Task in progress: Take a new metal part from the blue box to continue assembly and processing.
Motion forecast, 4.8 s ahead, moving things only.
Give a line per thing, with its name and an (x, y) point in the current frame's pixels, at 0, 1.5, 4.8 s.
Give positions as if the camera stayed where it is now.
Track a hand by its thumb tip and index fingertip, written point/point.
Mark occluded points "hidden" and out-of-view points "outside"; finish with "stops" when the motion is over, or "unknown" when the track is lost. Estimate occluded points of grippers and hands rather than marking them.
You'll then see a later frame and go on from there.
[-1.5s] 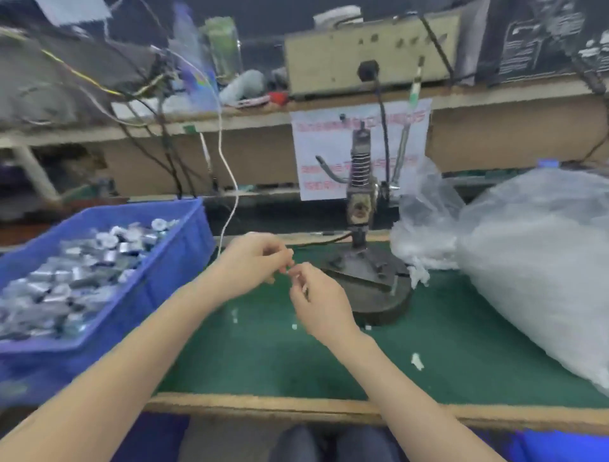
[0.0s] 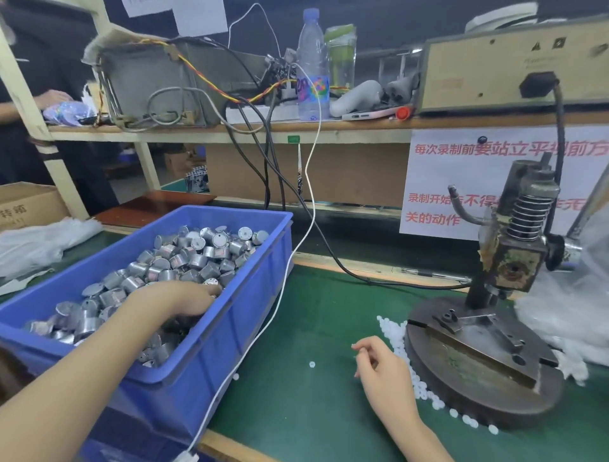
first handful of silver cylindrical motors: hidden (215, 292) (331, 328)
left hand: (216, 302)/(224, 299) (228, 301)/(233, 287) (214, 284)/(213, 278)
right hand: (360, 354)/(350, 355) (361, 359)/(350, 362) (373, 358)/(361, 356)

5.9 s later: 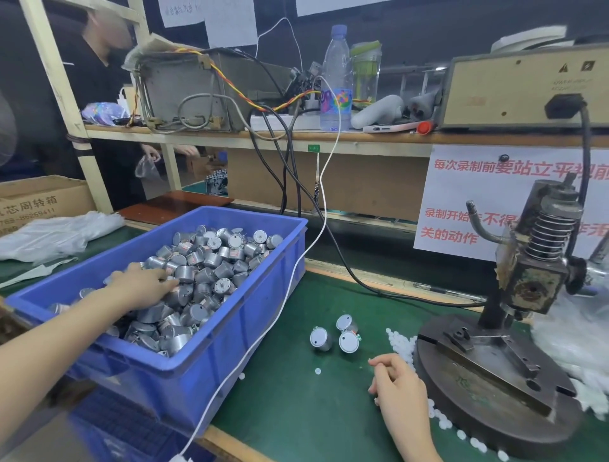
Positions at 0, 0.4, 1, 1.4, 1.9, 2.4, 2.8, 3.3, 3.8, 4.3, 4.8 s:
second handful of silver cylindrical motors: hidden hidden hidden hidden hidden hidden (201, 316) (199, 267) (345, 282) (332, 305) (325, 299)
left hand: (173, 277)/(164, 273) (189, 307)/(187, 284) (192, 349)/(220, 306) (196, 337)/(234, 308) (191, 336)/(233, 313) (201, 330)/(220, 330) (200, 323)/(234, 320) (195, 279)/(211, 257) (339, 284)/(350, 278) (322, 305)/(337, 299) (334, 300)/(339, 279)

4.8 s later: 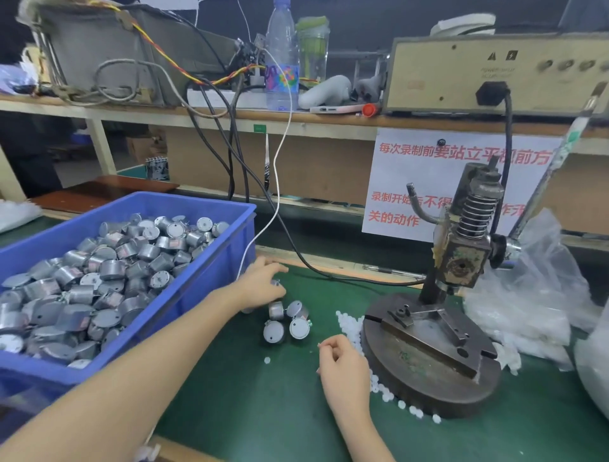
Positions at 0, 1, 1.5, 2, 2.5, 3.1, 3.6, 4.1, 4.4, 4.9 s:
second handful of silver cylindrical motors: (273, 288) (266, 302) stops
third handful of silver cylindrical motors: hidden hidden hidden hidden hidden hidden hidden (160, 257) (269, 310) (260, 335)
left hand: (283, 287)/(289, 266) (169, 296)/(177, 298) unknown

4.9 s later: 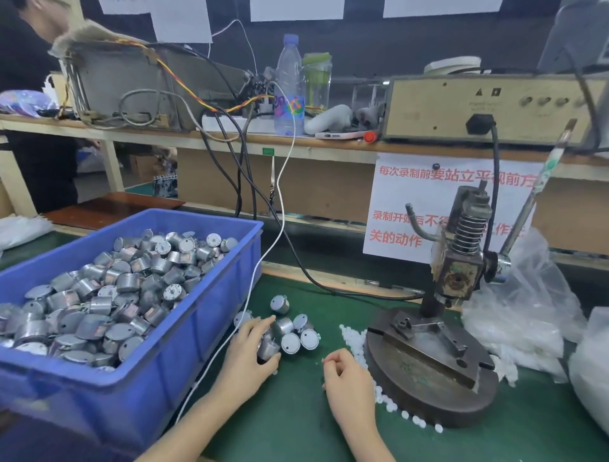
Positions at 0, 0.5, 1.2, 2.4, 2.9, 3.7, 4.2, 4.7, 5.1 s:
fourth handful of silver cylindrical motors: hidden hidden hidden (119, 332) (118, 332) (115, 337) (114, 335) (99, 327) (148, 284)
left hand: (278, 354)/(275, 318) (283, 350)/(278, 303) (172, 293)/(173, 277) (123, 355)/(142, 337) (123, 357)/(133, 336) (109, 354)/(128, 341) (112, 347)/(127, 340) (125, 317)/(133, 309) (172, 272)/(182, 267)

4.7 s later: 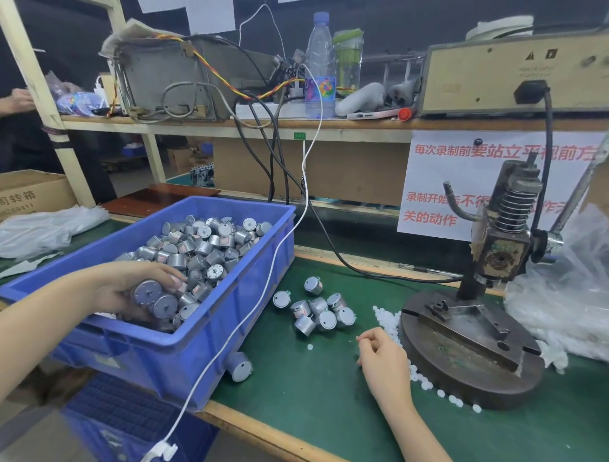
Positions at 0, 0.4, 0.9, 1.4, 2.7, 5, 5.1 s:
fourth handful of silver cylindrical motors: (156, 299) (195, 262) (299, 240) (369, 283) (356, 297) stops
left hand: (177, 291)/(183, 285) (216, 250)/(224, 247) (315, 232)/(318, 227) (380, 276)/(378, 270) (236, 276)/(230, 255) unknown

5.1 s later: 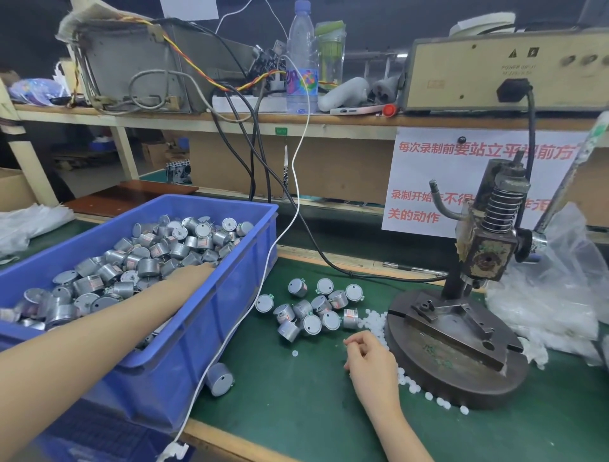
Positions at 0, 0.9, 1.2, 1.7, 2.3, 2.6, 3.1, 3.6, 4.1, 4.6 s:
fifth handful of silver cylindrical motors: hidden hidden (195, 280) (301, 252) (286, 276) (280, 287) stops
sixth handful of silver cylindrical motors: hidden hidden hidden hidden hidden hidden hidden hidden (175, 263) (172, 251)

